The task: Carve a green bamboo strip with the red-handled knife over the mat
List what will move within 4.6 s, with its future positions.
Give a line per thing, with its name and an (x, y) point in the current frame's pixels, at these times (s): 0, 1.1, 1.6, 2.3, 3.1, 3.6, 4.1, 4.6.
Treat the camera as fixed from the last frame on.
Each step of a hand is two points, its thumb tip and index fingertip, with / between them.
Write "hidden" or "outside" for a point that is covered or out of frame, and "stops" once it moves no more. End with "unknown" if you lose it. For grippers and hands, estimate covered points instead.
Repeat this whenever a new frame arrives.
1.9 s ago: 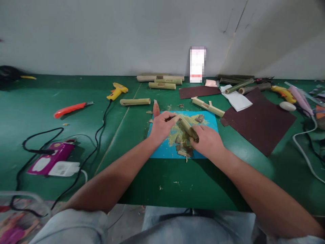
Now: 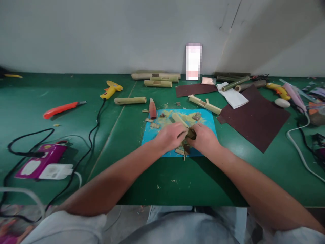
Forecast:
small folded sandpaper piece: (181, 134) (168, 118) (169, 118) (174, 122) (177, 130) (180, 135) (180, 132) (175, 124)
left hand: (183, 127)/(183, 131) (174, 117)/(175, 119) (173, 118)/(175, 116) (180, 121)/(181, 124) (183, 126)/(182, 131) (183, 128)/(184, 131) (183, 126)/(182, 130) (180, 124)/(182, 125)

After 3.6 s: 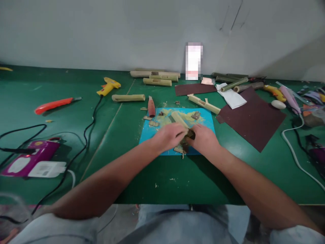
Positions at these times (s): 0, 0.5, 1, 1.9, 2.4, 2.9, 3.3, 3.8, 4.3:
small folded sandpaper piece: (179, 134) (179, 131) (174, 123) hidden hidden hidden hidden hidden hidden
left hand: (183, 126)/(183, 130) (183, 125)/(182, 129) (180, 123)/(182, 124) (182, 122)/(183, 123) unknown
right hand: (187, 136)/(192, 134) (187, 135)/(191, 135) (190, 133)/(193, 133) (190, 131)/(194, 133) (190, 132)/(193, 133) (190, 133)/(194, 133) (189, 133)/(194, 134) (190, 131)/(194, 133) (191, 130)/(193, 132)

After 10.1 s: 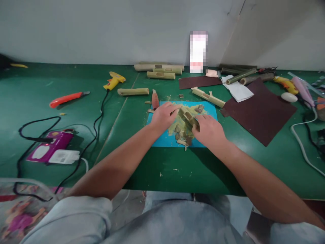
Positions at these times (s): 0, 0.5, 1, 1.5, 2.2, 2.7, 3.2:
small folded sandpaper piece: (174, 111) (177, 116) (176, 113) (179, 116) (178, 111) stops
left hand: (177, 109)/(181, 106) (181, 112)/(184, 111) (181, 111)/(184, 110) (181, 112)/(186, 111) (184, 115)/(187, 114) (184, 114)/(187, 112) (182, 111)/(185, 109)

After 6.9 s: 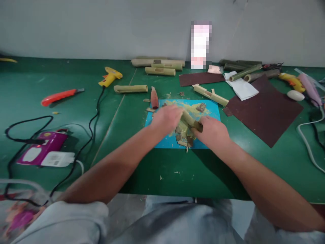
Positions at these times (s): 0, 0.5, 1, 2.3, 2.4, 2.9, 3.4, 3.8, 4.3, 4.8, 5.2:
small folded sandpaper piece: hidden hidden hidden (177, 112) (180, 122) (176, 115) (177, 114) (179, 119) (174, 113) stops
left hand: (185, 118)/(187, 117) (184, 117)/(187, 117) (185, 118)/(188, 116) (181, 114)/(185, 112) (182, 115)/(186, 114) (180, 113)/(184, 109) (181, 113)/(185, 110) (183, 115)/(186, 114) (178, 111)/(181, 109) (180, 111)/(184, 109) (180, 111)/(185, 108)
right hand: (195, 128)/(199, 127) (194, 128)/(200, 128) (195, 128)/(199, 126) (195, 126)/(198, 127) (195, 126)/(198, 128) (194, 128)/(197, 127) (196, 127)/(199, 126) (195, 127)/(198, 126) (195, 128)/(198, 127) (201, 123)/(202, 119) (198, 124)/(201, 124)

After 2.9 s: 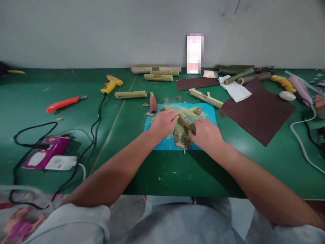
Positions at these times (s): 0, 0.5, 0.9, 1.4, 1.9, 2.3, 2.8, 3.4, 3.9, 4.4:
short slotted bamboo tube: (187, 123) (187, 121) (188, 123) (186, 122) (190, 117) (190, 118) (190, 106) (198, 102) (199, 101) (196, 104)
small folded sandpaper piece: (175, 117) (175, 116) (177, 121) (173, 116) (175, 115) (174, 115) (169, 113) (172, 113) stops
left hand: (178, 115)/(182, 112) (179, 115)/(182, 113) (180, 117)/(184, 117) (176, 113)/(179, 111) (178, 114)/(182, 111) (178, 113)/(182, 111) (171, 112)/(176, 108) (174, 113)/(180, 110) stops
right hand: (192, 129)/(195, 128) (193, 128)/(196, 127) (192, 129)/(196, 127) (192, 129)/(196, 128) (199, 125)/(199, 120) (195, 125)/(198, 125) (194, 121)/(196, 116) (196, 117)/(197, 112) (198, 117)/(198, 110) (197, 119)/(197, 112)

